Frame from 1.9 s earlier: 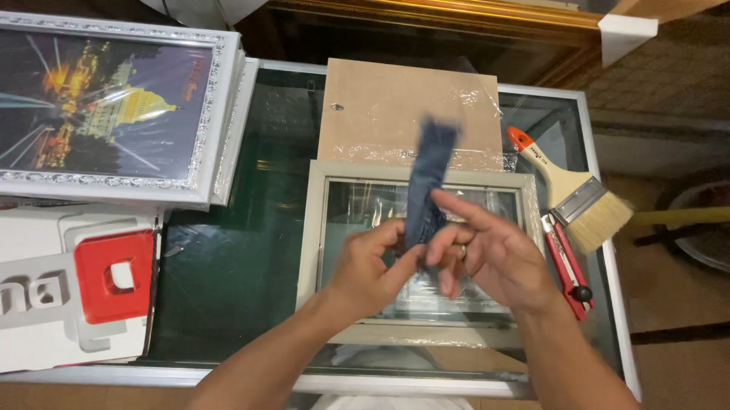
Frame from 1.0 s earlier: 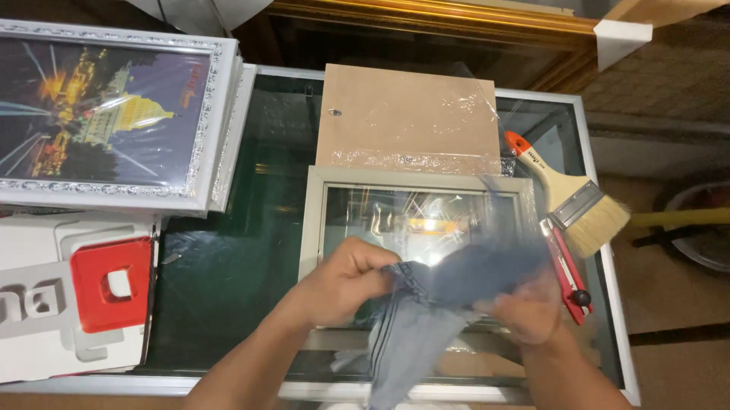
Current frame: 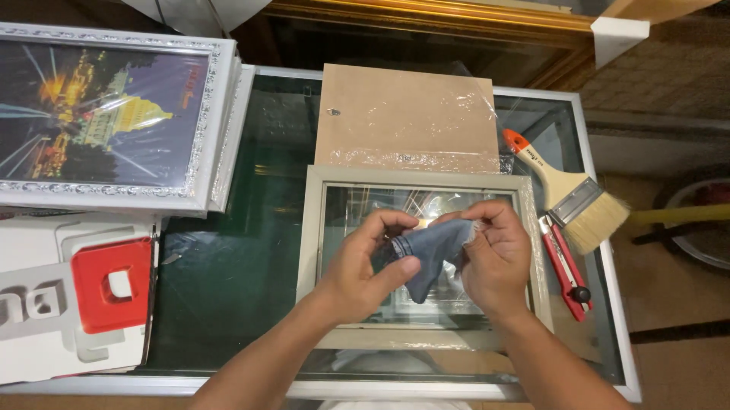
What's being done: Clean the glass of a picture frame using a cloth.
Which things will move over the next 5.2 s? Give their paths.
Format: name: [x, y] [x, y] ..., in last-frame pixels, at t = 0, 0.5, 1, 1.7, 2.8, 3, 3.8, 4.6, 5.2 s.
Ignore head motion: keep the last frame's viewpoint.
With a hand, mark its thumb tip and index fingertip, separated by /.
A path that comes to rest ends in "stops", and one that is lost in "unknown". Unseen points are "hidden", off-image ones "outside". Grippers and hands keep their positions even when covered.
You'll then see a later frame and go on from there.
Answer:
blue denim cloth: [431, 251] [409, 251] [423, 228] [410, 261] [406, 234] [417, 241] [421, 215] [494, 221] [406, 223]
left hand: [419, 265]/[417, 225] [414, 247]/[404, 233] [406, 244]/[377, 210] [413, 284]/[397, 248] [401, 242]/[397, 216] [414, 249]/[408, 223] [317, 170]/[319, 166] stops
right hand: [466, 225]/[467, 217] [432, 229]/[430, 225] [426, 230]/[441, 196] [423, 257]/[416, 251] [401, 271]/[407, 215] [418, 252]/[410, 221] [427, 238]/[429, 216] [481, 231]/[503, 221] [413, 246]/[411, 217]

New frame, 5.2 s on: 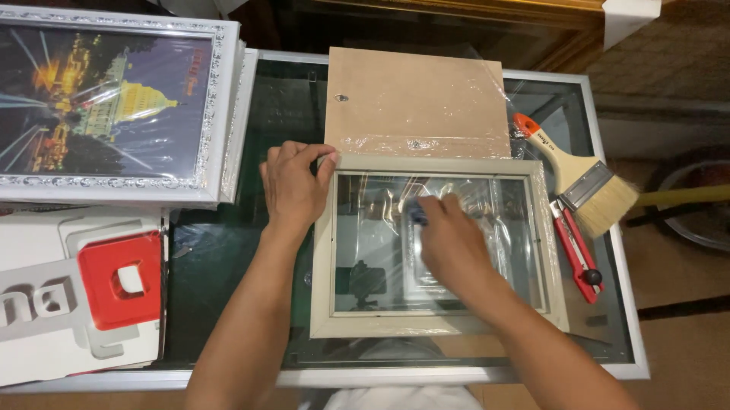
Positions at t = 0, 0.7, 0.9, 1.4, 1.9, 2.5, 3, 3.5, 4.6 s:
blue denim cloth: [420, 212] [348, 245] [375, 248] [484, 254] [354, 223] [431, 190] [509, 195] [344, 193] [379, 196]
right hand: [428, 235]/[424, 205] [356, 260]/[353, 229] [386, 268]/[378, 233] [489, 276]/[493, 245] [376, 233]/[351, 219] [460, 195]/[430, 188] [534, 218]/[510, 185] [359, 207]/[352, 193] [396, 211]/[380, 190]

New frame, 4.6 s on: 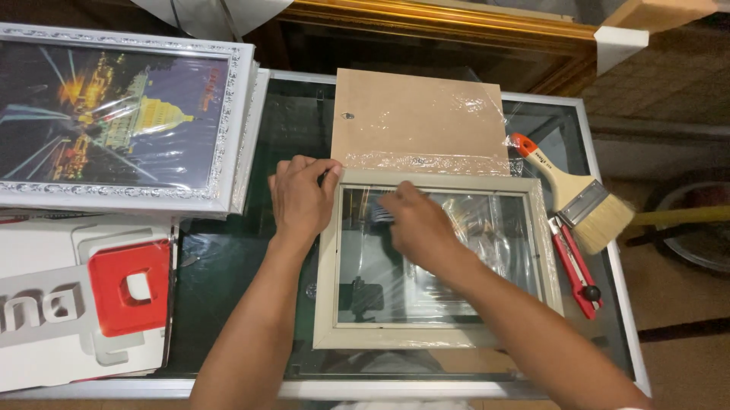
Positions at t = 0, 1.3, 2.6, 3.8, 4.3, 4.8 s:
blue denim cloth: [383, 211] [469, 203] [425, 230] [394, 310] [352, 198] [363, 289]
right hand: [399, 226]/[384, 206] [489, 219]/[471, 192] [449, 244]/[430, 221] [410, 328]/[396, 295] [373, 198]/[359, 187] [386, 303]/[376, 294]

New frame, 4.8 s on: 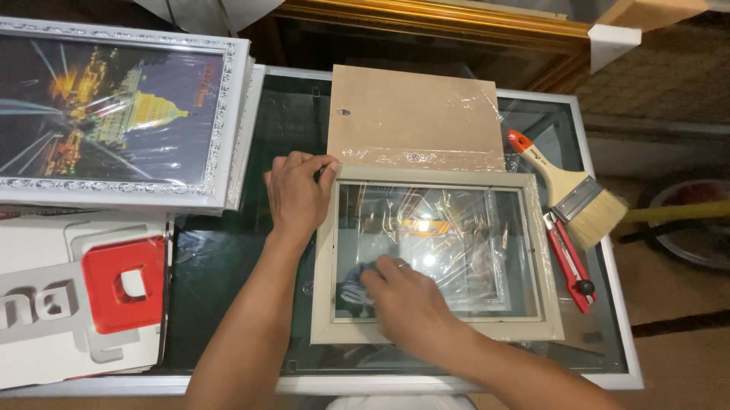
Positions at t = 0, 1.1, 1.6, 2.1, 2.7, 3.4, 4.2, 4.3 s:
blue denim cloth: [359, 285] [466, 276] [372, 275] [517, 277] [359, 250] [352, 224] [366, 206] [345, 201]
right hand: [383, 298]/[373, 289] [486, 297]/[472, 288] [395, 298]/[369, 274] [536, 301]/[516, 287] [362, 269]/[362, 255] [361, 235]/[352, 236] [375, 222]/[371, 196] [353, 214]/[348, 191]

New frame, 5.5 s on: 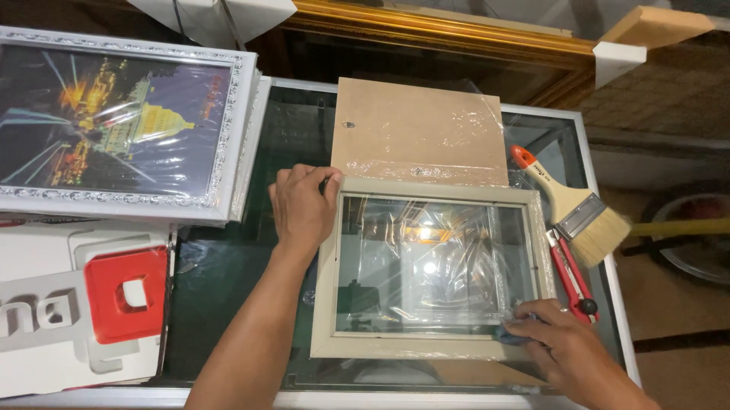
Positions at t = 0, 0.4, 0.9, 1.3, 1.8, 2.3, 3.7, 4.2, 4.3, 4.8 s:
blue denim cloth: [511, 331] [366, 304] [470, 296] [451, 283] [429, 263] [421, 247] [446, 216] [439, 216] [397, 214] [350, 212]
right hand: [530, 347]/[508, 333] [390, 322]/[366, 315] [491, 319]/[469, 307] [475, 298]/[451, 287] [439, 273]/[425, 272] [431, 252]/[412, 252] [451, 227]/[435, 222] [443, 227]/[438, 209] [402, 225]/[399, 208] [355, 226]/[358, 213]

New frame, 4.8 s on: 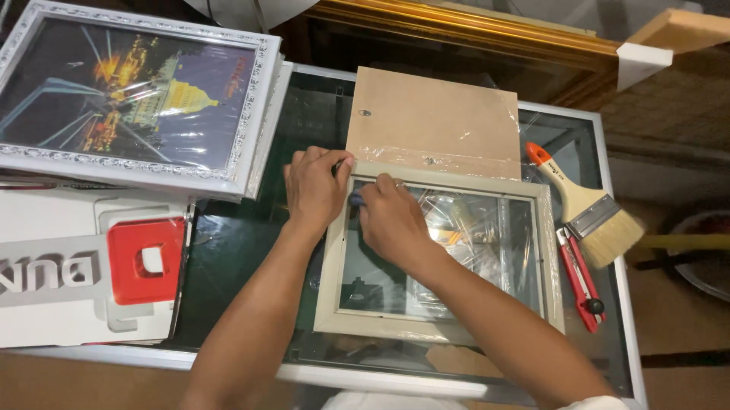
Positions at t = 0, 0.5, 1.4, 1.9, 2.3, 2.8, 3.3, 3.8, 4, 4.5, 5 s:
blue denim cloth: [359, 197] [364, 296] [406, 284] [429, 251] [426, 176] [430, 241] [409, 252] [453, 281] [470, 315] [464, 221] [491, 247]
cream picture frame with glass: [443, 253] [447, 255] [450, 253] [450, 253] [449, 251] [456, 255] [435, 280] [442, 256] [439, 266] [436, 254] [438, 253]
left hand: [350, 163]/[350, 161] [354, 168]/[352, 158] [392, 296]/[391, 287] [413, 264]/[419, 250] [407, 182]/[413, 170] [405, 241]/[417, 233] [387, 239]/[406, 240] [431, 277]/[447, 273] [455, 309]/[457, 297] [454, 221]/[454, 214] [478, 261]/[483, 252]
right hand: [363, 212]/[367, 199] [368, 305]/[359, 291] [420, 307]/[408, 281] [431, 273]/[441, 238] [405, 329]/[402, 316] [423, 334]/[419, 313] [506, 207]/[500, 188] [514, 201]/[511, 185] [510, 200]/[506, 184] [511, 200]/[508, 185] [518, 200]/[514, 182]

